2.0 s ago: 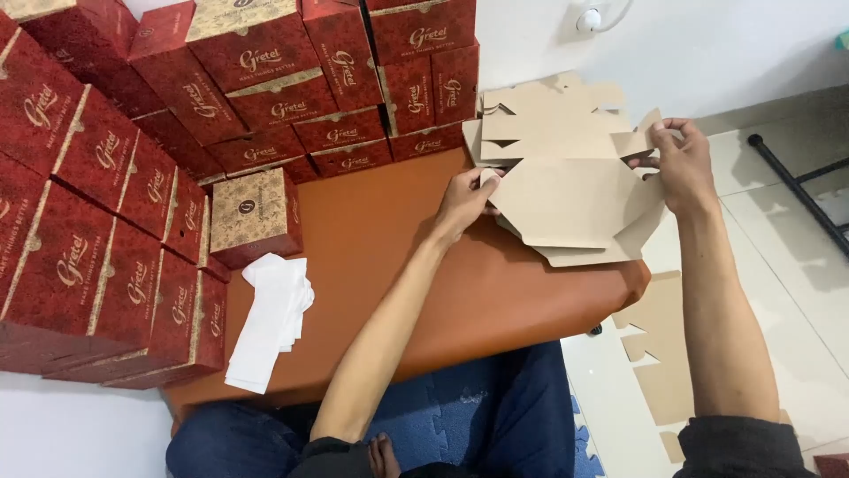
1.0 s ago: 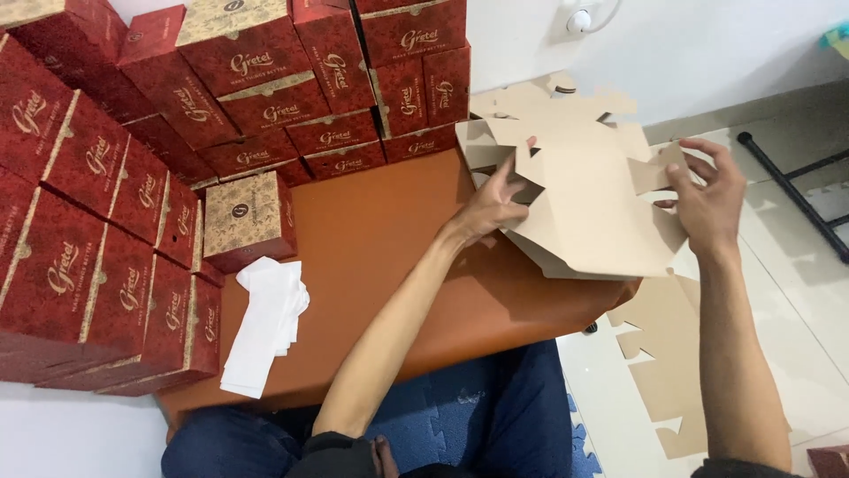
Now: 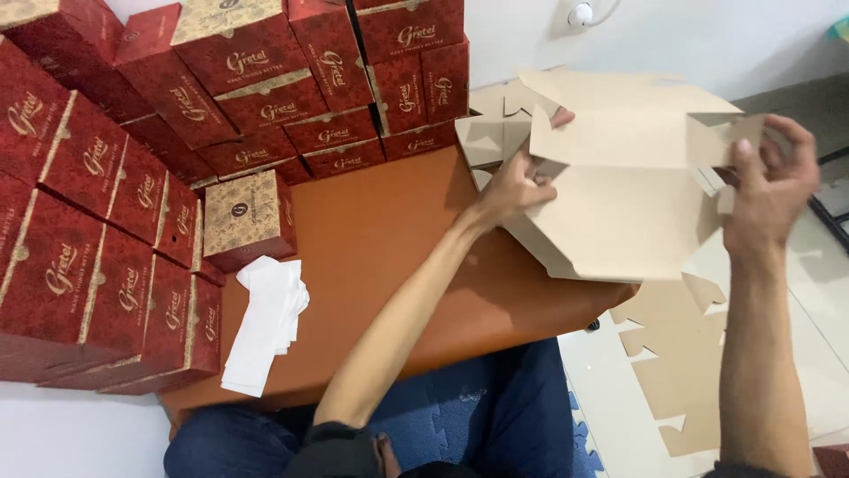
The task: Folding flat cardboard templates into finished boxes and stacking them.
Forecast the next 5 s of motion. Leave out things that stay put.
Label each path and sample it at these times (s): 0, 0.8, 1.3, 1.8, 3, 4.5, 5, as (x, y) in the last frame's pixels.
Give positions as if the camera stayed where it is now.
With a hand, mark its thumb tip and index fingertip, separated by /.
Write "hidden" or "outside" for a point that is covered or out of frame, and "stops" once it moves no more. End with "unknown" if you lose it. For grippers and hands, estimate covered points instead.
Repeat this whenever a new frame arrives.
flat cardboard box template: (621, 170) (414, 295) (398, 266) (398, 260) stops
left hand: (547, 196)/(570, 114) (365, 366)/(343, 317) (346, 329)/(332, 289) (377, 310)/(382, 286) (416, 317)/(396, 259) (431, 350)/(399, 310) (425, 349)/(399, 314)
right hand: (741, 148)/(770, 117) (483, 267)/(485, 240) (462, 256)/(459, 244) (461, 253)/(463, 235) (427, 333)/(422, 302) (429, 319)/(418, 282) (420, 336)/(430, 277)

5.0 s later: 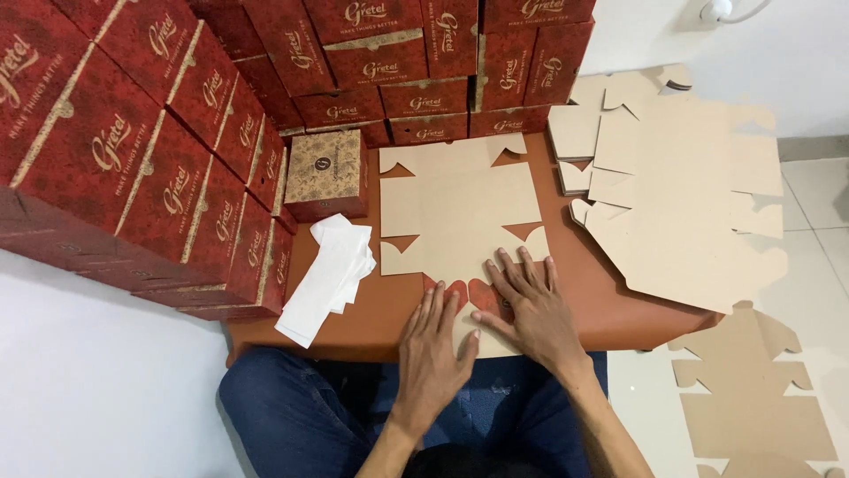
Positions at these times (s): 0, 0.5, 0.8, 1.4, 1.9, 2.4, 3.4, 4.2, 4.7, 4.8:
left hand: (476, 334)/(453, 294) (406, 316)/(397, 276) (411, 317)/(403, 284) (461, 356)/(450, 316) (461, 338)/(450, 319) (454, 299)/(459, 290) (457, 310)/(460, 285) (390, 271)/(385, 249) (446, 273)/(436, 249) (454, 276)/(440, 253)
right hand: (472, 320)/(490, 263) (526, 300)/(526, 257) (528, 300)/(518, 276) (488, 356)/(490, 317) (479, 337)/(492, 320) (519, 276)/(547, 244) (470, 275)/(469, 247) stops

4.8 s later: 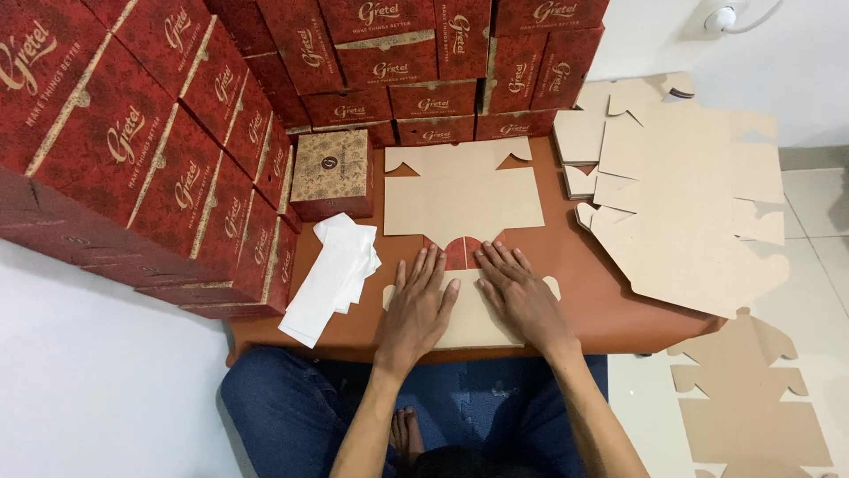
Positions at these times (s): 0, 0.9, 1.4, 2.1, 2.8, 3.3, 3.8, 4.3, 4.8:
flat cardboard box template: (463, 234) (466, 235) (465, 235) (468, 258) (468, 246) (465, 215) (460, 217) stops
left hand: (459, 279)/(445, 255) (409, 268)/(415, 238) (436, 286)/(426, 253) (405, 350)/(440, 325) (422, 276)/(418, 265) (418, 223)/(403, 199) (412, 201)/(397, 180) (417, 194)/(402, 172) (416, 195)/(398, 171)
right hand: (476, 280)/(474, 254) (519, 264)/(529, 245) (519, 290)/(521, 251) (533, 346)/(510, 327) (529, 262)/(535, 256) (521, 217)/(529, 209) (506, 194)/(520, 183) (491, 196)/(514, 156) (450, 250)/(474, 189)

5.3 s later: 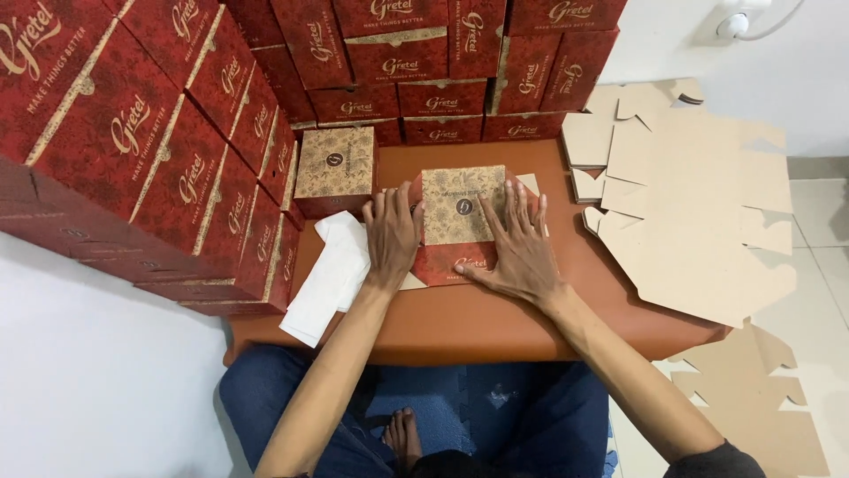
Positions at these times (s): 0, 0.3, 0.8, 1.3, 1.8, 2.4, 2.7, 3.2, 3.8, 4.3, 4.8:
left hand: (426, 201)/(410, 182) (424, 203)/(409, 187) (425, 212)/(410, 189) (428, 216)/(410, 191) (430, 217)/(414, 187) (434, 217)/(408, 183) (437, 232)/(411, 180) (430, 240)/(409, 194) (415, 242)/(425, 230) (398, 280)/(439, 245) (446, 294)/(441, 254)
right hand: (455, 271)/(480, 194) (455, 270)/(481, 195) (457, 271)/(476, 207) (461, 256)/(478, 209) (478, 235)/(492, 191) (512, 223)/(532, 206) (514, 221)/(525, 207) (511, 243)/(516, 214) (515, 236)/(518, 232) (535, 218)/(496, 239) (494, 255)/(499, 251)

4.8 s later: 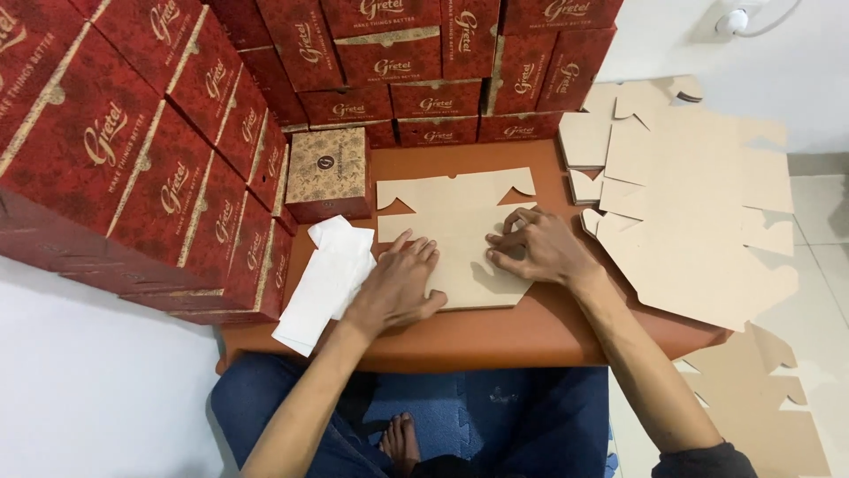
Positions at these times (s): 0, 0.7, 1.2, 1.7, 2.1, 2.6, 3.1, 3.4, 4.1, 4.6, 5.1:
flat cardboard box template: (462, 240) (459, 239) (474, 247) (472, 253) (474, 267) (483, 263) (480, 253) (478, 245) (475, 235) stops
left hand: (442, 295)/(437, 255) (480, 291)/(475, 250) (462, 306)/(474, 266) (464, 307)/(451, 267) (463, 286)/(446, 271) (436, 269)/(452, 238) (449, 245)/(462, 213) (461, 233)/(452, 187) (472, 299)/(456, 241) (471, 303)/(456, 244) (437, 281)/(424, 245)
right hand: (491, 256)/(495, 251) (449, 214)/(441, 201) (479, 223)/(476, 208) (504, 259)/(507, 242) (511, 258)/(514, 246) (498, 301)/(511, 270) (484, 311)/(513, 277) (485, 311)/(512, 281) (529, 315)/(564, 286) (493, 337)/(496, 298) (493, 325)/(494, 309)

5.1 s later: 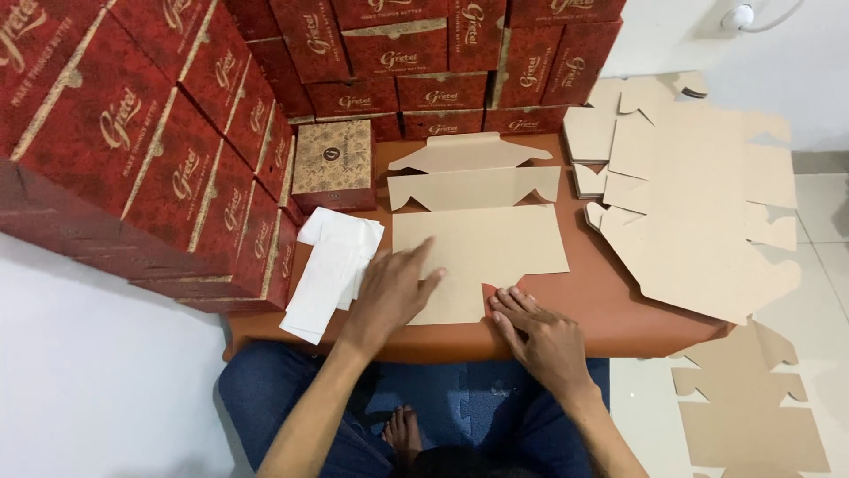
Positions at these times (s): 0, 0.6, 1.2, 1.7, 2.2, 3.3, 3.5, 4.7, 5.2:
left hand: (441, 272)/(429, 236) (435, 320)/(407, 283) (491, 342)/(460, 302) (439, 311)/(431, 266) (432, 312)/(419, 282) (459, 316)/(462, 296) (456, 271)/(449, 264) (469, 256)/(467, 240) (480, 304)/(473, 295)
right hand: (497, 316)/(498, 300) (498, 315)/(498, 299) (492, 326)/(498, 298) (536, 308)/(549, 263) (541, 303)/(547, 274) (499, 311)/(499, 285) (494, 259)/(503, 244) (472, 272)/(487, 239) (498, 332)/(505, 310)

